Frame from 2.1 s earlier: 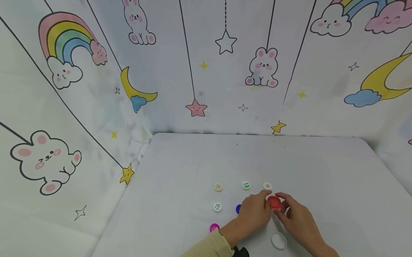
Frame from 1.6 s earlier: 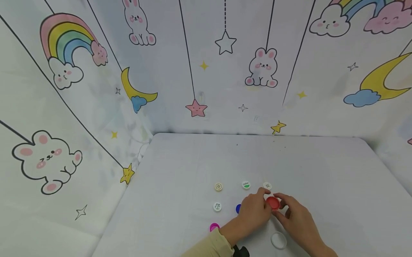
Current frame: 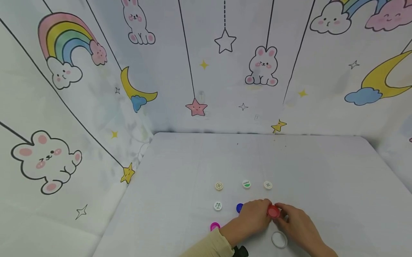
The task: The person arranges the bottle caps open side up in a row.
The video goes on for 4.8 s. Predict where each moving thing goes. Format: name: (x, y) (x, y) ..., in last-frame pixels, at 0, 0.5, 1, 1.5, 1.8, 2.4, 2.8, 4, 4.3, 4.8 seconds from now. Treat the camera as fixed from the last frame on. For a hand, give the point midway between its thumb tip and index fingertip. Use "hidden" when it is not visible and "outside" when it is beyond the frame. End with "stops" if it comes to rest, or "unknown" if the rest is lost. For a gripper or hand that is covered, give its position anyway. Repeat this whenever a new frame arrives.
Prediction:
small blue bottle cap: (240, 208) (240, 208) (240, 208) (240, 208) (240, 208) (240, 208) (244, 210) (245, 205) (245, 203) (245, 201)
left hand: (273, 212) (273, 212) (268, 207) (255, 206) (247, 206) (241, 209) (243, 212) (245, 205) (246, 204) (245, 201)
right hand: (277, 214) (277, 214) (271, 211) (259, 211) (254, 212) (248, 211) (249, 212) (249, 206) (249, 204) (248, 202)

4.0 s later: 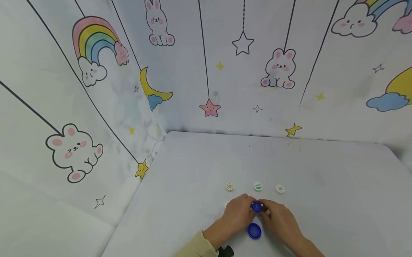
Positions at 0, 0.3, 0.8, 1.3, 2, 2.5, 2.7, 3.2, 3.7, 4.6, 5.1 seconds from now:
left hand: (257, 208) (257, 206) (257, 203) (257, 201) (258, 203) (257, 204) (256, 207) (255, 211) (254, 213) (252, 209) (239, 203)
right hand: (261, 209) (261, 207) (260, 204) (259, 205) (261, 204) (259, 205) (259, 207) (257, 212) (257, 214) (254, 212) (247, 209)

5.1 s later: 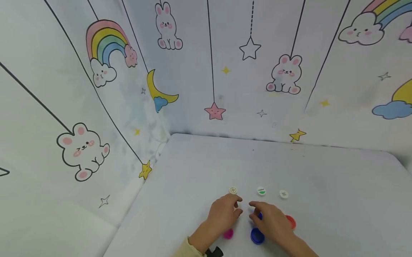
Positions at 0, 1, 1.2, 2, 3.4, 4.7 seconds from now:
left hand: (243, 207) (229, 210) (229, 211) (231, 212) (231, 205) (228, 204)
right hand: (250, 213) (235, 211) (235, 212) (234, 212) (234, 204) (232, 204)

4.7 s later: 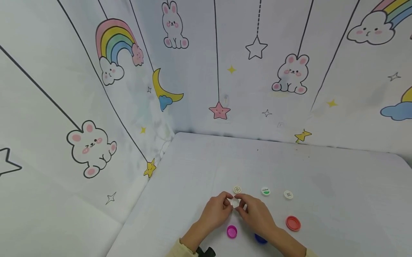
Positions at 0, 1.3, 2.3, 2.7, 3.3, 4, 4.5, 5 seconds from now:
white bottle cap with dark green lettering: (234, 202) (233, 208) stops
left hand: (233, 203) (233, 210) (231, 205) (234, 194) (236, 190) stops
right hand: (237, 204) (235, 211) (240, 204) (246, 194) (244, 188) (241, 191) stops

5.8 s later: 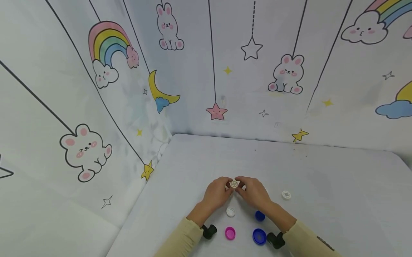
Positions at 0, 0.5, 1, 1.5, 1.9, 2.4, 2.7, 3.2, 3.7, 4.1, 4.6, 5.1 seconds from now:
left hand: (234, 186) (233, 185) (233, 184) (231, 181) (231, 183) (233, 185) (233, 188) (233, 190) (233, 192) (233, 191) (236, 189) (248, 189)
right hand: (236, 186) (236, 185) (235, 185) (234, 186) (235, 186) (235, 186) (235, 188) (236, 190) (236, 192) (236, 191) (242, 189) (252, 188)

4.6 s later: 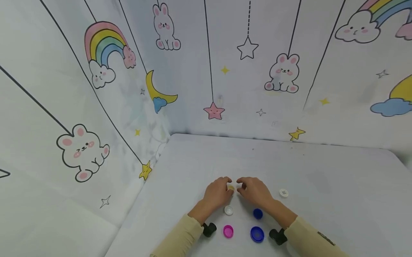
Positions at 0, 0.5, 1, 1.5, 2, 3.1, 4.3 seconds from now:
left hand: (233, 187) (245, 188) (254, 187) (258, 187) (258, 193) (256, 190) (259, 186)
right hand: (239, 188) (249, 187) (260, 187) (265, 189) (266, 193) (262, 191) (263, 187)

